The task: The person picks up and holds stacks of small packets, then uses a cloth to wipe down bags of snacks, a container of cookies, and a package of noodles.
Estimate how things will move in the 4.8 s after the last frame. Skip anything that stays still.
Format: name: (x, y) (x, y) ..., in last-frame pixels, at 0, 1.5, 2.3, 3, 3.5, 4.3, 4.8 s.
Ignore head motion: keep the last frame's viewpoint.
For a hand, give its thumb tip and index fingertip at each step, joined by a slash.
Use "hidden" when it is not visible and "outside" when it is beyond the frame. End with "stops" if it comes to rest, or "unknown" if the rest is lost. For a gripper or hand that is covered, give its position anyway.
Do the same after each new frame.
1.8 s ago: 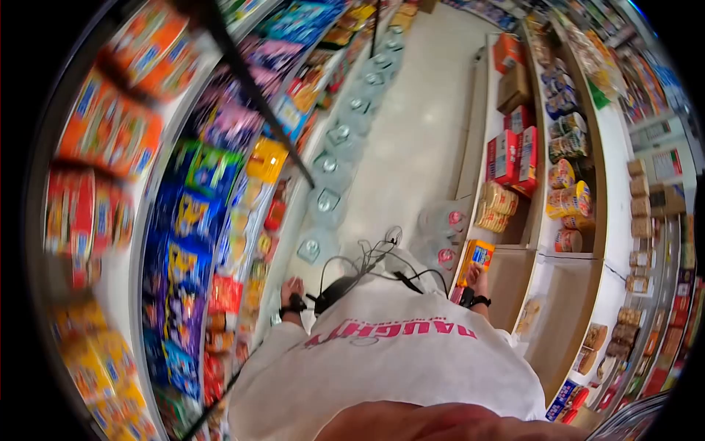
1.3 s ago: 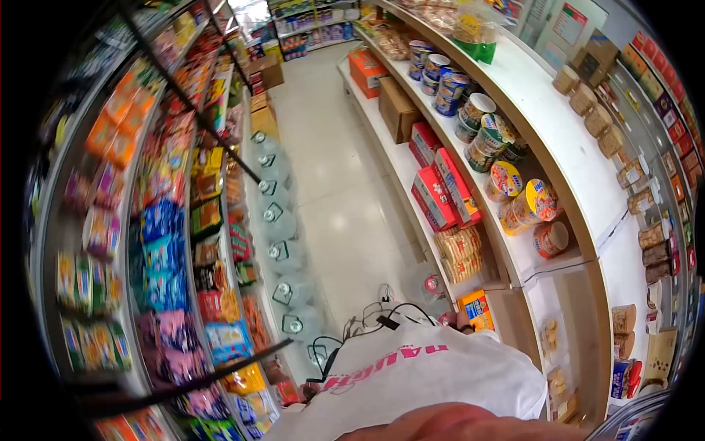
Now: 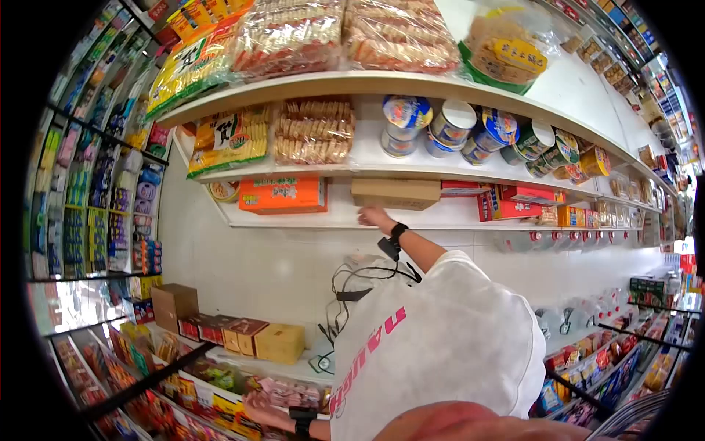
left hand: (245, 401)/(246, 395) (114, 256)/(116, 254) (139, 79)/(142, 80) outside outside outside outside
right hand: (362, 211)/(359, 213) (145, 141)/(145, 143) (173, 55)/(173, 56) (244, 1)/(246, 0) outside outside outside

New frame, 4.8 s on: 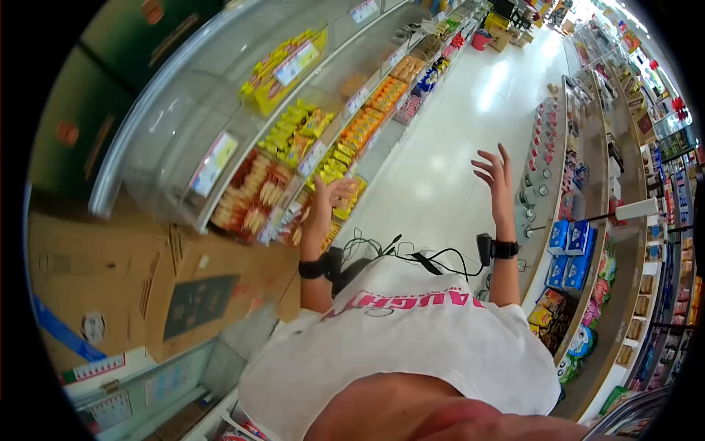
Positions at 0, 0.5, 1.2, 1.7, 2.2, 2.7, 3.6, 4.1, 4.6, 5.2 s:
gray cleaning cloth: hidden (430, 19) (428, 19) (408, 305) (431, 437) outside outside outside outside outside
left hand: (320, 178)/(353, 185) (301, 169)/(324, 164) (414, 241)/(411, 227) (487, 369)/(478, 371) (440, 433)/(429, 440) outside outside outside outside outside
right hand: (497, 161)/(498, 147) (424, 30)/(423, 30) (434, 12)/(434, 6) (428, 279)/(406, 286) outside outside outside outside outside outside

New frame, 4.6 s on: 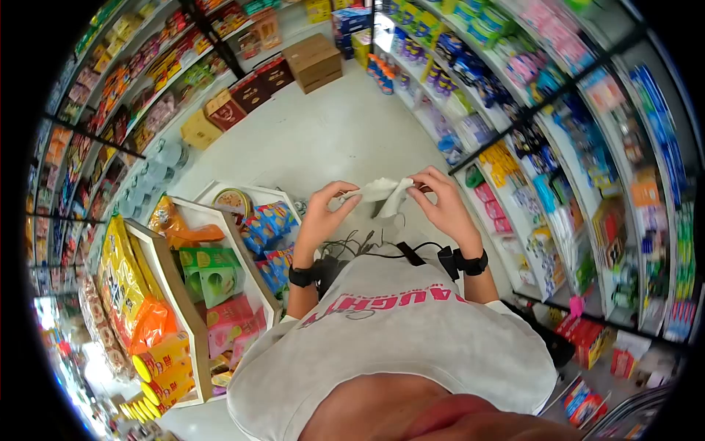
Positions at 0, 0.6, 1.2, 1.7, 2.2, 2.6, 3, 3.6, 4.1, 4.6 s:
gray cleaning cloth: (383, 194) (298, 44) (190, 65) (147, 95) (117, 112) (102, 157) (85, 191) (74, 242) (74, 268) (79, 290)
left hand: (357, 197)/(355, 189) (284, 54)/(281, 55) (191, 68)/(189, 65) (144, 96)/(142, 96) (110, 117)/(109, 119) (88, 163)/(87, 165) (82, 205)/(87, 198) (77, 238)/(78, 241) (72, 266)/(75, 268) (79, 291)/(81, 292)
right hand: (413, 191)/(412, 182) (319, 32)/(317, 32) (193, 64)/(194, 63) (147, 92)/(138, 97) (118, 113)/(117, 115) (99, 153)/(101, 152) (86, 192)/(85, 195) (70, 240)/(72, 246) (73, 269)/(75, 273) (79, 291)/(82, 295)

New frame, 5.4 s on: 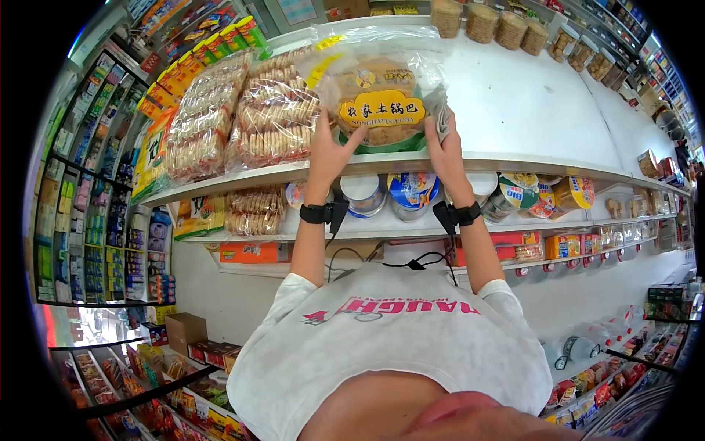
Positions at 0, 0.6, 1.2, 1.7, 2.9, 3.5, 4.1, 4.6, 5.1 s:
gray cleaning cloth: (443, 119) (431, 116) (430, 121) (430, 118) (432, 127) (436, 131) (416, 142) (418, 155) (428, 153)
green and clear bag of rice crust with yellow label: (380, 105) (380, 100) (381, 100) (380, 97) (380, 101) (365, 111) (342, 116) (352, 120) (364, 113)
left hand: (363, 129)/(336, 104) (365, 129)/(344, 116) (371, 135)/(343, 113) (370, 141)/(340, 109) (373, 143)/(340, 114) (359, 153)/(327, 126) (322, 153)/(297, 139) (331, 156)/(311, 136) (345, 171)/(289, 144)
right hand: (427, 122)/(437, 105) (410, 118)/(429, 109) (401, 134)/(426, 111) (399, 133)/(429, 111) (404, 137)/(436, 108) (419, 140)/(431, 115) (401, 153)/(403, 133) (388, 174)/(390, 144) (393, 170)/(398, 142)

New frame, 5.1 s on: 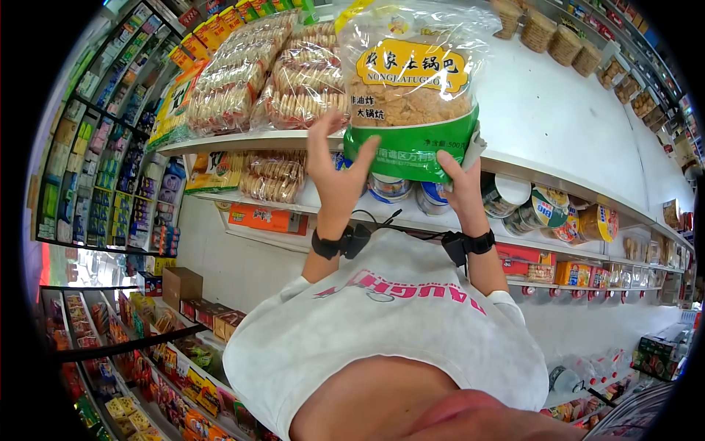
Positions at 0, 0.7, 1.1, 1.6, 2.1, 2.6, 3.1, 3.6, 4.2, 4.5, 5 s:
gray cleaning cloth: (475, 147) (398, 148) (506, 109) (475, 116) (475, 117) (475, 118) (475, 118) (478, 118) (468, 128) (339, 184) (419, 143)
green and clear bag of rice crust with yellow label: (412, 90) (301, 116) (308, 117) (313, 114) (317, 117) (320, 121) (329, 127) (334, 128) (355, 125) (357, 112) (340, 124)
left hand: (384, 146)/(328, 105) (271, 169)/(298, 143) (260, 174)/(286, 149) (264, 173)/(291, 151) (268, 178)/(296, 160) (272, 185)/(300, 172) (273, 185)/(303, 175) (279, 191)/(298, 188) (302, 183)/(336, 158) (311, 183)/(341, 153) (291, 176)/(326, 155)
right hand: (436, 156)/(444, 129) (394, 162)/(388, 131) (497, 119)/(505, 106) (475, 127)/(481, 117) (475, 127)/(479, 119) (475, 128)/(479, 121) (475, 128)/(480, 120) (477, 128)/(482, 117) (464, 145)/(468, 126) (355, 197)/(341, 146) (406, 147)/(411, 109)

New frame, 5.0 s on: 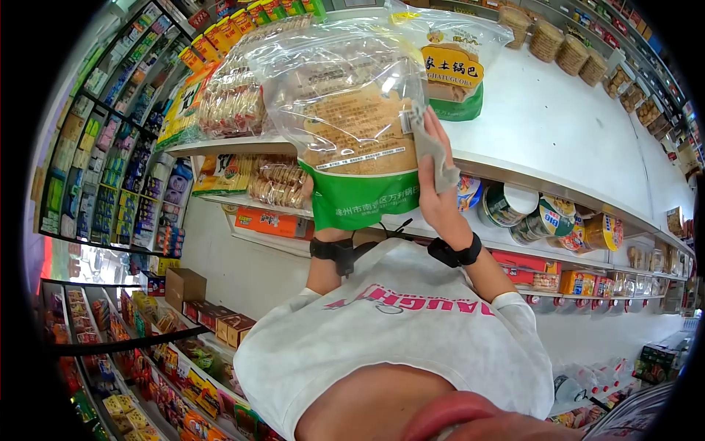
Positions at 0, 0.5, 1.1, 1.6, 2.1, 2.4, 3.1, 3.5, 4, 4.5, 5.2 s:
gray cleaning cloth: (435, 152) (467, 148) (491, 156) (481, 158) (446, 150) (427, 180) (482, 163) (511, 161) (451, 213) (563, 232) (588, 222)
green and clear bag of rice crust with yellow label: (355, 130) (395, 141) (432, 175) (388, 146) (302, 119) (387, 111) (386, 148) (391, 147) (455, 129) (538, 180) (560, 157)
left hand: (305, 181)/(339, 161) (343, 199)/(361, 175) (385, 214)/(398, 180) (330, 195)/(358, 181) (329, 186)/(320, 156) (347, 160)/(346, 124) (355, 167)/(354, 144) (363, 172)/(358, 146) (429, 153)/(427, 133) (524, 150)/(531, 151) (516, 193)/(522, 166)
right hand: (422, 156)/(428, 118) (460, 147)/(481, 112) (473, 151)/(483, 110) (465, 167)/(459, 151) (438, 164)/(435, 144) (385, 192)/(400, 145) (455, 176)/(463, 151) (492, 164)/(495, 151) (457, 214)/(471, 178) (559, 225)/(553, 212) (587, 206)/(578, 194)

